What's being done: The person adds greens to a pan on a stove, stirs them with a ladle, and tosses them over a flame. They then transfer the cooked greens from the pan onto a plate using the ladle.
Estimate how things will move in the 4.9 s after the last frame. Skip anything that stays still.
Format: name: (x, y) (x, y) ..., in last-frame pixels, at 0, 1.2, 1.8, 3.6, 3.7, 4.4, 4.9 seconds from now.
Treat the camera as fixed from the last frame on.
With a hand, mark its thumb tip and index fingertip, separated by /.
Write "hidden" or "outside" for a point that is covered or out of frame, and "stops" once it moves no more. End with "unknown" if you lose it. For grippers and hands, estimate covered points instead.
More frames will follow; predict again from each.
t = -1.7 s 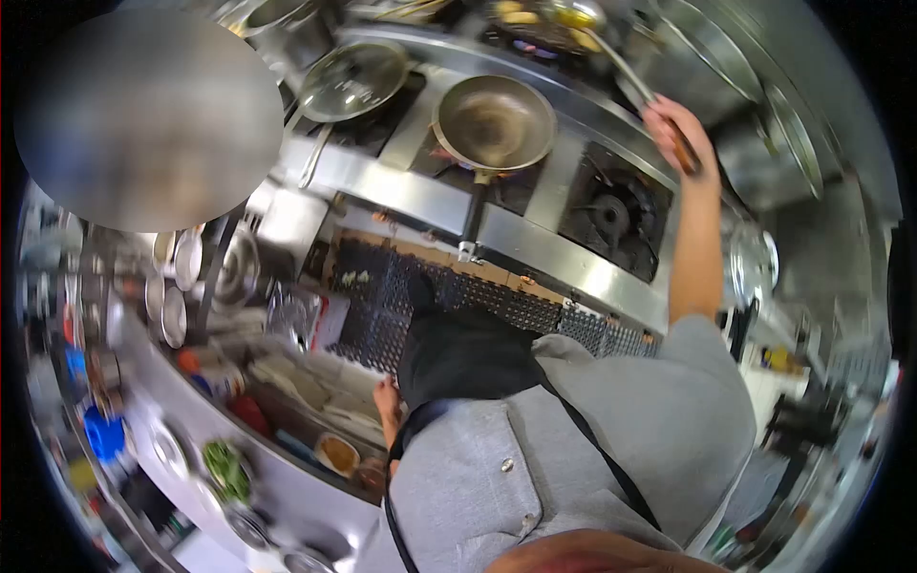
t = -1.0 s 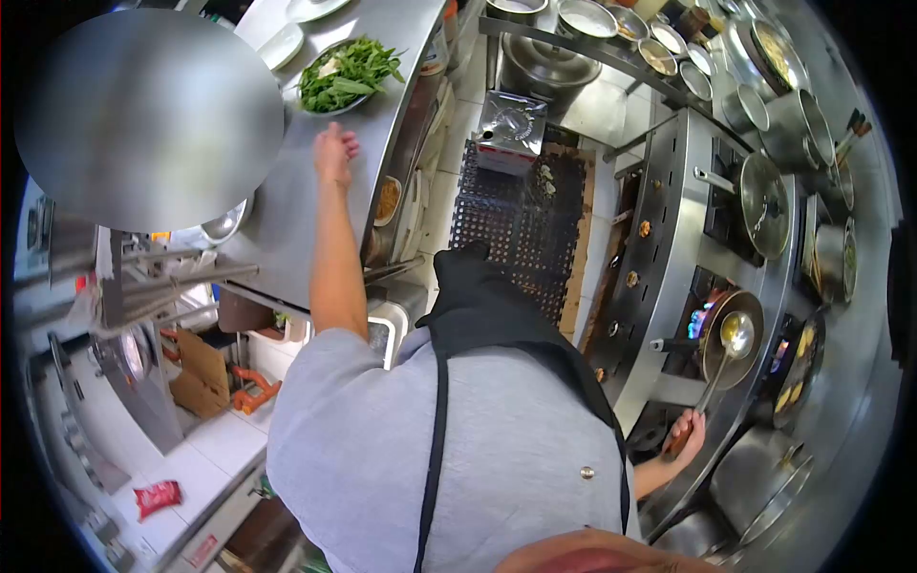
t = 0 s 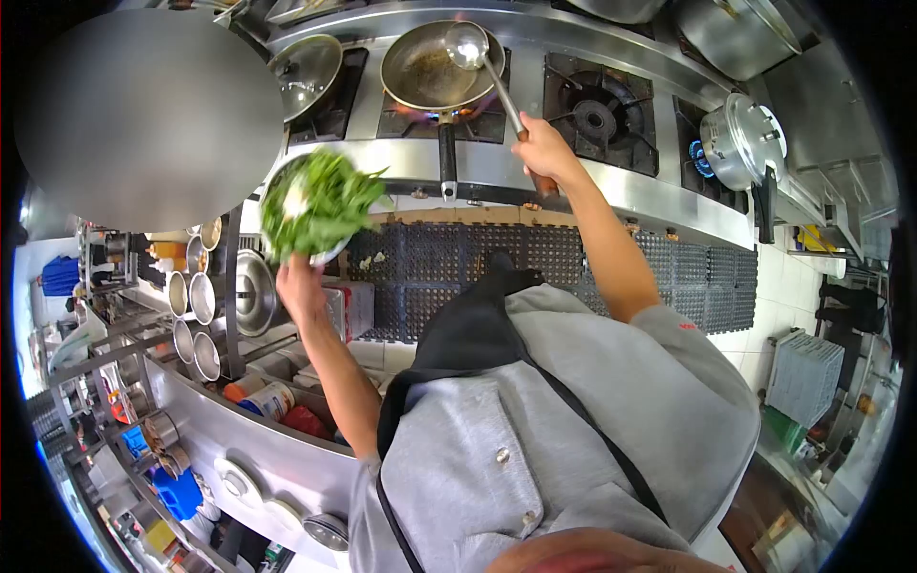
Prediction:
steel ladle with wooden handle: (502, 95) (508, 98) (529, 87) (462, 71) (470, 76) outside outside
steel bowl: (308, 212) (427, 43) (431, 35) (368, 572) (367, 567) hidden hidden
bunch of leafy greens: (321, 202) (439, 74) (446, 68) stops
left hand: (299, 245)/(301, 246) (411, 30)/(412, 25) (418, 41)/(426, 30) (387, 542)/(391, 552) (389, 536)/(390, 545) (317, 378)/(321, 380) (332, 379)/(333, 384)
right hand: (515, 144)/(521, 113) (532, 167)/(535, 132) (577, 169)/(567, 125) (497, 137)/(484, 116) (498, 137)/(486, 115) outside outside

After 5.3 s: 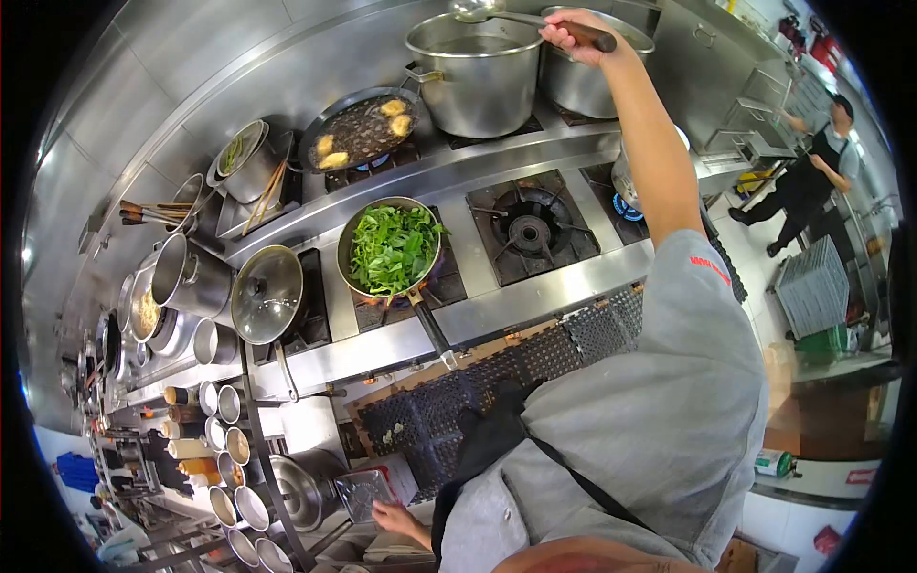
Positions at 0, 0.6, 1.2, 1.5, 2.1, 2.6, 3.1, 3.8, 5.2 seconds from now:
steel ladle with wooden handle: (527, 20) (449, 244) (480, 272) (486, 269) (513, 297) (470, 278) (481, 262) (503, 263) (451, 265)
frying pan with black handle: (390, 249) (390, 249) (397, 264) (395, 265) (394, 265) (394, 265) (401, 278) stops
bunch of leafy greens: (393, 248) (393, 248) (402, 270) (399, 269) (397, 266) (396, 266) (407, 285) (400, 268) (398, 277)
left hand: (373, 496)/(382, 499) (444, 347)/(453, 352) (447, 342)/(447, 349) (447, 341)/(445, 344) (443, 340)/(440, 345) (445, 341)/(440, 344) (451, 356)/(452, 363) (454, 355)/(455, 353) (444, 359)/(441, 361)
right hand: (554, 18)/(558, 27) (492, 285)/(482, 261) (539, 350)/(536, 322) (540, 352)/(538, 323) (550, 358)/(542, 343) (521, 343)/(516, 304) (534, 339)/(530, 306) (546, 337)/(541, 306) (518, 322)/(505, 291)

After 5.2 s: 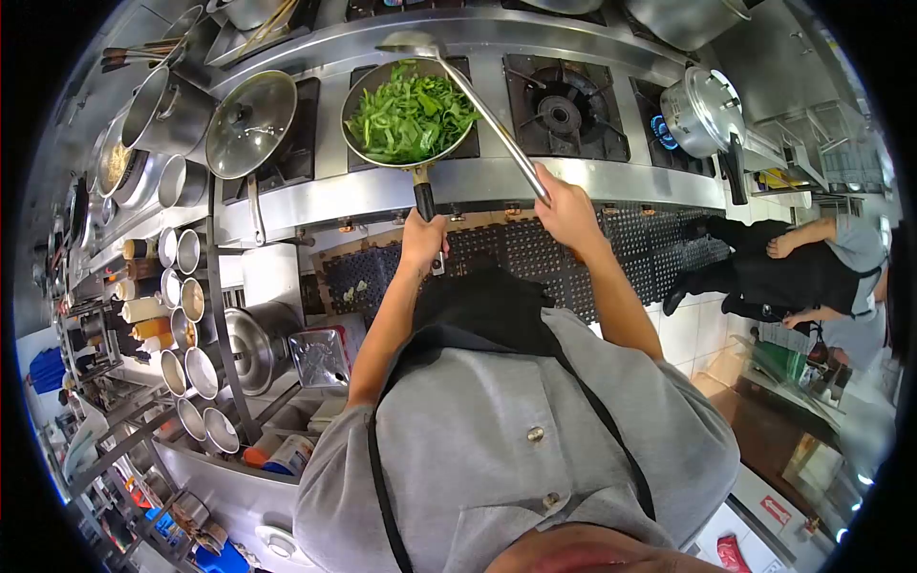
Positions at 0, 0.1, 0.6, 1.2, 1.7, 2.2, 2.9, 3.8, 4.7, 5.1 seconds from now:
steel ladle with wooden handle: (484, 112) (476, 116) (478, 149) (488, 154) (479, 165) (467, 148) (494, 142) (482, 147) (490, 148) (490, 140)
bunch of leafy greens: (410, 116) (407, 117) (401, 117) (400, 100) (392, 105) (406, 100) (415, 120) stops
left hand: (444, 214)/(441, 216) (443, 215)/(437, 216) (439, 197)/(435, 196) (436, 194)/(428, 192) (432, 192)/(425, 193) (437, 191)/(428, 191) (445, 203)/(442, 209) (443, 205)/(435, 212) (448, 214)/(444, 218) (450, 211)/(443, 226)
right hand: (543, 195)/(539, 157) (534, 171)/(525, 136) (548, 234)/(542, 192) (532, 234)/(527, 194) (544, 257)/(536, 213) (503, 228)/(508, 213) (533, 213)/(536, 202) (521, 212)/(529, 203) (517, 219)/(522, 208) (537, 197)/(539, 183)

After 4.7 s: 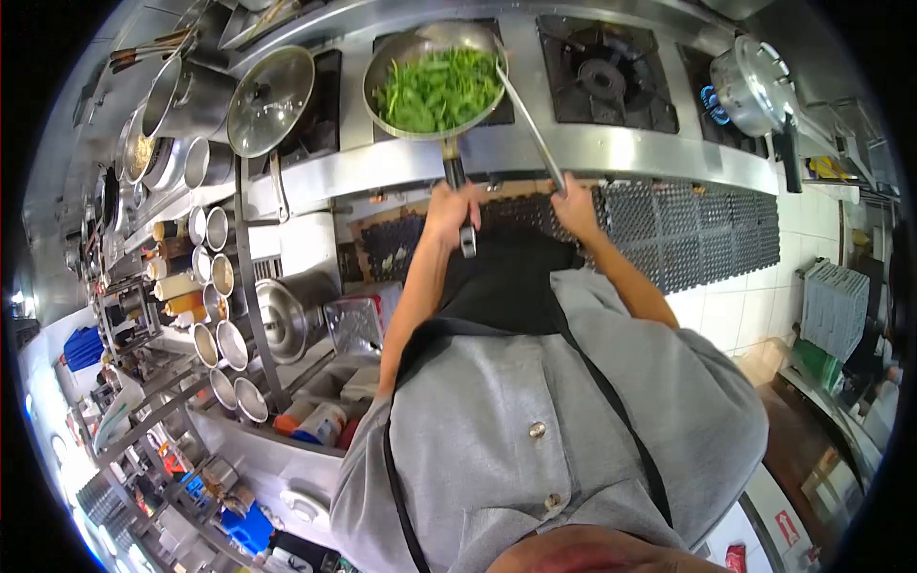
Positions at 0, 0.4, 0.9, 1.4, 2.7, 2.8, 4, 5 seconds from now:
steel ladle with wooden handle: (524, 115) (523, 105) (511, 72) (509, 65) (530, 112) (521, 88) (526, 111) (509, 94)
frying pan with black handle: (434, 80) (434, 84) (412, 44) (419, 33) (429, 62) (421, 43) (436, 64) (430, 63)
bunch of leafy greens: (437, 90) (433, 87) (405, 21) (413, 12) (423, 51) (415, 32) (432, 63) (427, 72)
left hand: (477, 185)/(473, 190) (477, 183)/(470, 200) (462, 162)/(458, 168) (468, 154)/(461, 155) (468, 162)/(464, 168) (467, 153)/(461, 156) (474, 158)/(467, 159) (474, 148)/(468, 155)
right hand: (555, 191)/(561, 180) (575, 169)/(578, 154) (593, 122)/(579, 84) (588, 124)/(576, 89) (610, 152)/(593, 118) (595, 140)/(580, 106) (604, 169)/(589, 130) (575, 157)/(564, 120)

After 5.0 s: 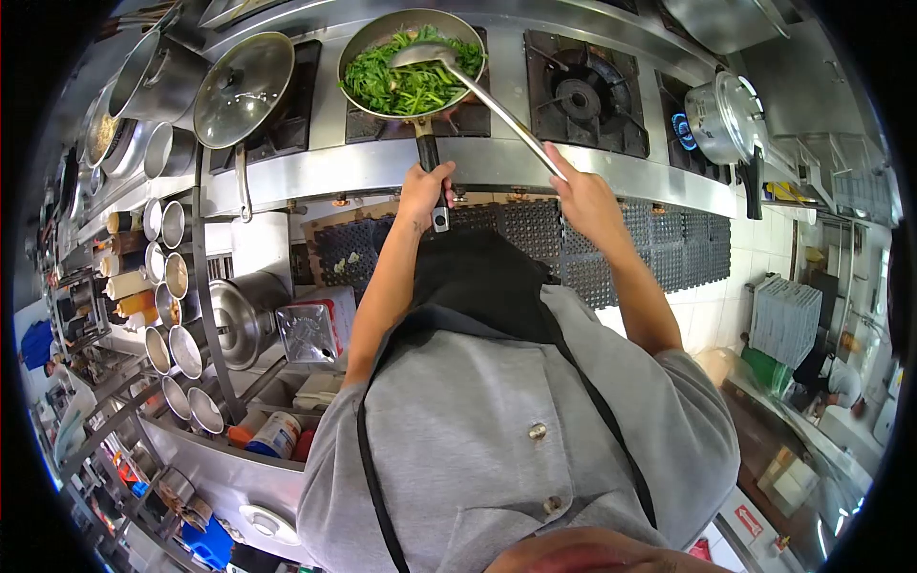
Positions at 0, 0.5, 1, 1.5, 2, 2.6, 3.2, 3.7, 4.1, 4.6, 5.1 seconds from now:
steel ladle with wooden handle: (499, 110) (498, 106) (509, 118) (476, 98) (477, 96) (476, 100) (473, 101) (473, 99) (471, 98) (477, 95) (502, 119)
left hand: (453, 160)/(446, 167) (450, 160)/(440, 167) (449, 164)/(440, 172) (449, 171)/(440, 179) (451, 174)/(445, 181) (451, 170)/(444, 179) (375, 33)/(372, 27) (388, 50)/(398, 51) (393, 27)/(394, 26) (343, 293)/(333, 285) (341, 328)/(324, 331)
right hand: (556, 179)/(549, 142) (549, 187)/(553, 155) (524, 196)/(535, 196) (502, 156)/(517, 151) (499, 142)/(513, 146) (498, 131)/(496, 148) (494, 129)/(488, 146) (486, 130)/(483, 147) (483, 134)/(483, 149) (491, 145)/(494, 149) (510, 164)/(512, 156)

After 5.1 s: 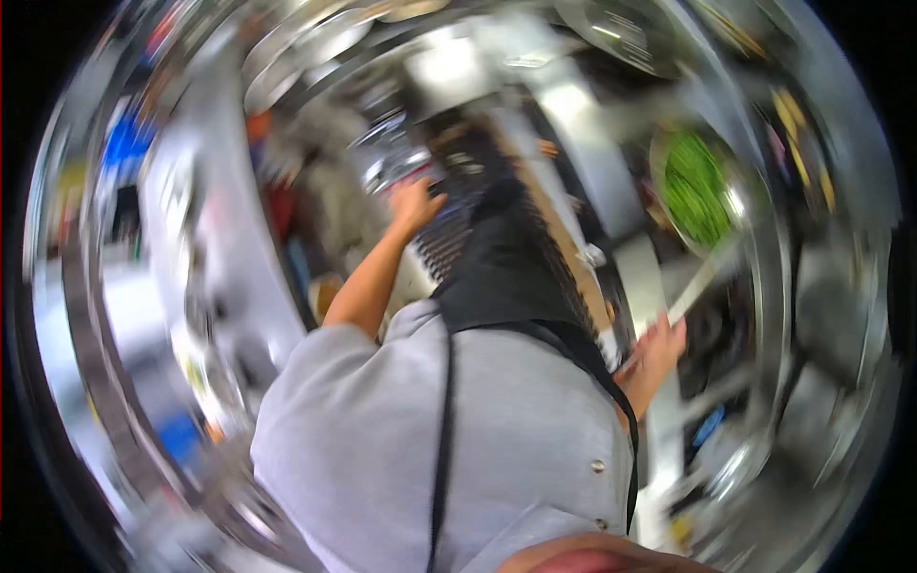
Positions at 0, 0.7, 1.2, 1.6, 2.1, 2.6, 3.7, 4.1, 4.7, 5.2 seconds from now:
steel ladle with wooden handle: (695, 286) (720, 240) (712, 264) (704, 279) (673, 250) (695, 294) (673, 308) (685, 308) (688, 281) (696, 288)
frying pan with black handle: (698, 191) (698, 191) (698, 191) (698, 191) (701, 187) (684, 201) (695, 207) (712, 204) (697, 200) (695, 197)
bunch of leafy greens: (695, 191) (695, 191) (695, 191) (695, 191) (697, 191) (699, 199) (714, 205) (737, 205) (702, 202) (689, 203)
left hand: (439, 196)/(425, 179) (200, 486)/(210, 513) (250, 406)/(243, 412) (354, 247)/(348, 240) (648, 248)/(637, 245) (626, 276)/(611, 278) (615, 274)/(607, 269) (627, 276)/(624, 269) (628, 266)/(624, 260) (626, 257)/(621, 250)
right hand: (662, 306)/(666, 304) (671, 276)/(671, 276) (670, 294)/(679, 291) (658, 308)/(667, 308) (622, 300)/(633, 302) (638, 334)/(646, 337) (647, 389)/(673, 370) (644, 390)/(673, 375) (656, 343)/(683, 329) (659, 339)/(686, 324)

